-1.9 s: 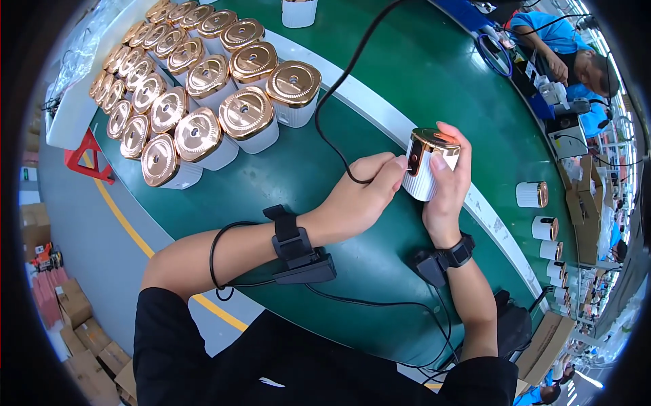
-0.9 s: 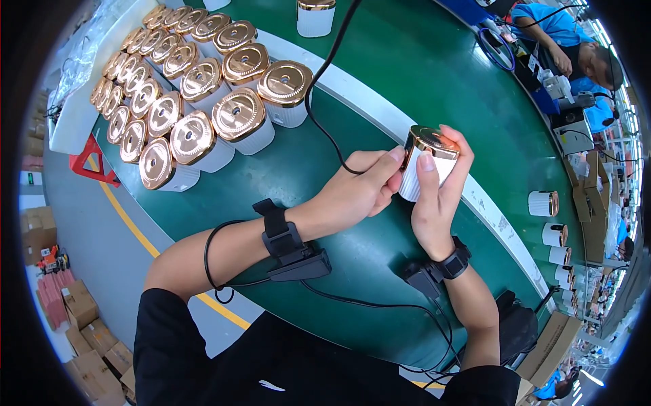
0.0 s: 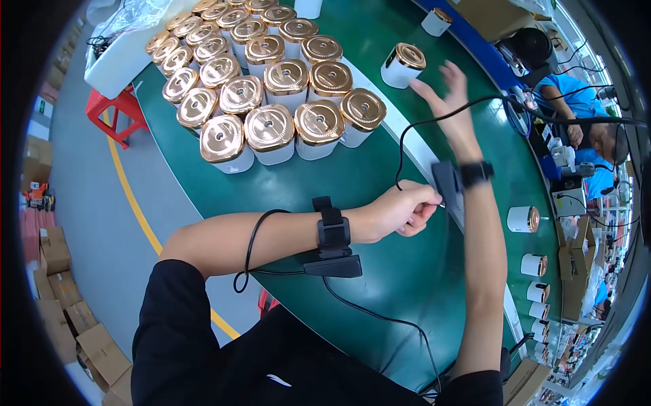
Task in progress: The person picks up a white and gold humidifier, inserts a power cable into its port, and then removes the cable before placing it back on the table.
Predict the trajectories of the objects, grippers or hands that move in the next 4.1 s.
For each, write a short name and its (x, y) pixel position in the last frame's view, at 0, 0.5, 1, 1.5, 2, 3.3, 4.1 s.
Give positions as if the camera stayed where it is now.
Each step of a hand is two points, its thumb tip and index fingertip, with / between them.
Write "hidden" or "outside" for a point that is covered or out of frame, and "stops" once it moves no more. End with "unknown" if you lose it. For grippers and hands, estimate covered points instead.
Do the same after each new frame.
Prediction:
black power cable: (409, 127) (410, 130) (374, 166) (360, 109) (380, 119) (346, 102) (364, 113)
white and gold humidifier: (403, 65) (362, 49) (440, 136) (448, 202) (416, 236) (434, 222) (461, 203)
left hand: (439, 193)/(415, 210) (443, 195)/(422, 211) (412, 158)/(409, 179) (417, 153)/(418, 175) (401, 159)/(403, 173) (406, 154)/(406, 174) (429, 193)/(412, 215)
right hand: (422, 79)/(444, 68) (386, 44)/(410, 32) (449, 130)/(449, 125) (480, 181)/(451, 170) (417, 229)/(454, 192) (398, 252)/(462, 201) (456, 203)/(456, 170)

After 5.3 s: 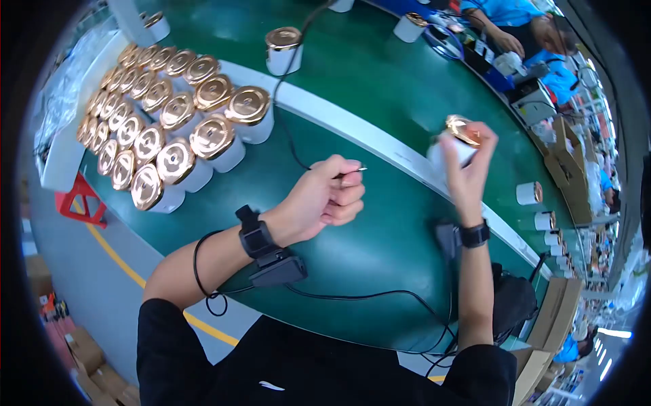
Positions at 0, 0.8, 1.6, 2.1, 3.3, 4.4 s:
black power cable: (276, 96) (312, 98) (269, 111) (279, 117) (265, 89) (270, 91)
white and gold humidifier: (455, 144) (520, 181) stops
white and gold humidifier: (410, 27) (424, 32) (389, 155) (377, 159) (511, 182) (511, 182)
white and gold humidifier: (284, 51) (284, 51) (284, 51) (284, 51) (360, 79) (369, 148)
left hand: (358, 167)/(341, 194) (372, 177)/(345, 199) (359, 172)/(337, 190) (361, 163)/(342, 188) (339, 139)/(321, 166) (346, 153)/(328, 173)
right hand: (443, 140)/(465, 128) (418, 22)/(431, 23) (385, 160)/(393, 120) (376, 164)/(395, 125) (365, 80)/(378, 61) (361, 143)/(372, 112)

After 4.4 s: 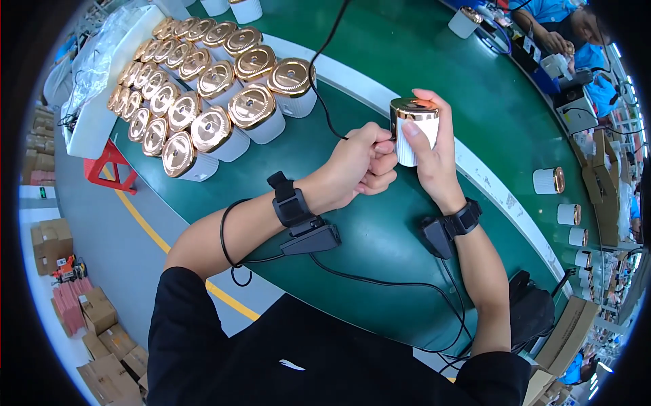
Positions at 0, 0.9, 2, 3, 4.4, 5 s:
black power cable: (311, 66) (334, 65) (321, 75) (339, 93) (309, 95) (333, 82)
white and gold humidifier: (414, 130) (568, 224) stops
white and gold humidifier: (465, 21) (480, 33) (416, 136) (550, 186) stops
white and gold humidifier: outside outside outside (447, 8) (403, 142) (515, 131)
left hand: (388, 135)/(368, 154) (385, 127)/(369, 151) (396, 133)/(377, 154) (398, 146)/(371, 167) (390, 146)/(371, 171) (392, 139)/(372, 166)
right hand: (404, 126)/(417, 96) (473, 31)/(484, 35) (420, 135)/(425, 97) (445, 5)/(469, 10) (414, 142)/(418, 103) (515, 115)/(533, 122)

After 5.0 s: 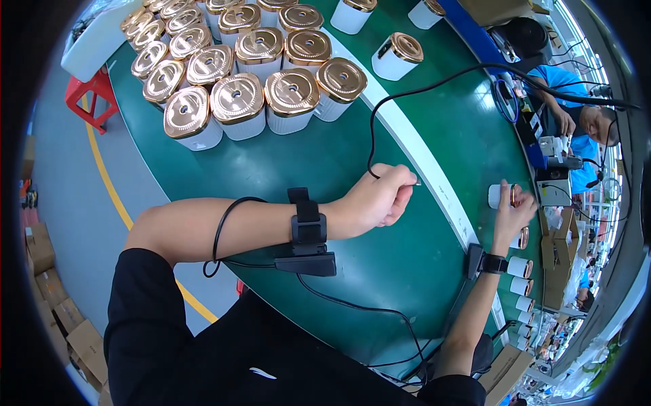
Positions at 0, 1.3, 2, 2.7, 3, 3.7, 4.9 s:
black power cable: (380, 103) (340, 121) (391, 124) (384, 114) (354, 103) (356, 101) (368, 101)
white and gold humidifier: (503, 196) (530, 239) stops
white and gold humidifier: (397, 56) (453, 201) (508, 204) (521, 222) stops
white and gold humidifier: (353, 14) (353, 14) (353, 14) (443, 96) (456, 194) (451, 198) (450, 201)
left hand: (413, 176)/(388, 195) (417, 188)/(394, 211) (423, 207)/(395, 222) (423, 205)/(393, 215) (414, 191)/(392, 205) (417, 189)/(395, 206) (425, 190)/(394, 209)
right hand: (506, 182)/(520, 192) (437, 194)/(437, 159) (513, 188)/(527, 192) (461, 92)/(444, 77) (468, 188)/(454, 155) (441, 186)/(453, 161) (452, 183)/(446, 162)

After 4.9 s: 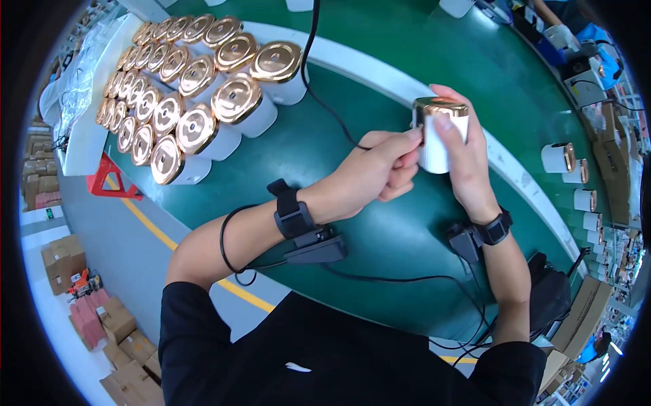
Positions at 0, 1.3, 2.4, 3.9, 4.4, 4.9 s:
black power cable: (304, 71) (285, 74) (313, 61) (335, 53) (331, 57) (297, 87)
white and gold humidifier: (440, 134) (575, 196) stops
white and gold humidifier: (457, 6) (416, 118) (403, 131) (543, 141) (574, 186) (574, 186)
white and gold humidifier: (300, 4) (300, 4) (300, 4) (300, 4) (420, 28) (431, 125)
left hand: (415, 133)/(387, 166) (393, 112)/(372, 147) (397, 122)/(374, 155) (408, 108)/(406, 144) (410, 117)/(414, 151) (414, 129)/(381, 156)
right hand: (444, 112)/(435, 91) (458, 91)/(425, 81) (427, 109)/(430, 97) (546, 125)/(554, 127) (418, 29)/(424, 17) (451, 117)/(448, 81)

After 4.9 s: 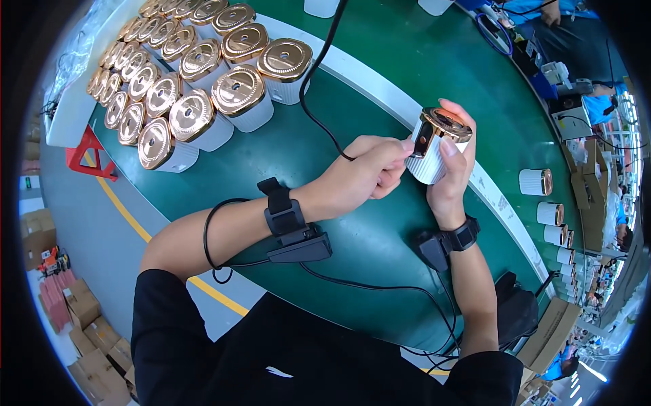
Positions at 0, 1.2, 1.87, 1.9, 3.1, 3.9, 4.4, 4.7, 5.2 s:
black power cable: (304, 86) (321, 83) (299, 58) (303, 56) (323, 75) (332, 75) (343, 77) (330, 63) (318, 67)
white and gold humidifier: (437, 145) (431, 149) (511, 150) (523, 149) (552, 194) stops
white and gold humidifier: (435, 5) (435, 5) (435, 5) (435, 5) (439, 132) (426, 140) (521, 155) (533, 162) (533, 162)
white and gold humidifier: (321, 7) (321, 7) (321, 7) (321, 7) (321, 7) (321, 7) (321, 7) (443, 61) (434, 138)
left hand: (412, 144)/(376, 166) (405, 139)/(377, 162) (397, 134)/(378, 160) (395, 131)/(377, 158) (400, 140)/(380, 166) (403, 141)/(375, 168) (405, 141)/(378, 167) (402, 137)/(373, 163) (400, 137)/(374, 162)
right hand: (447, 137)/(447, 102) (428, 135)/(446, 104) (492, 135)/(510, 127) (514, 132)/(530, 131) (439, 143)/(443, 99) (418, 142)/(433, 105) (520, 143)/(538, 147) (440, 70)/(465, 58) (442, 138)/(442, 103)

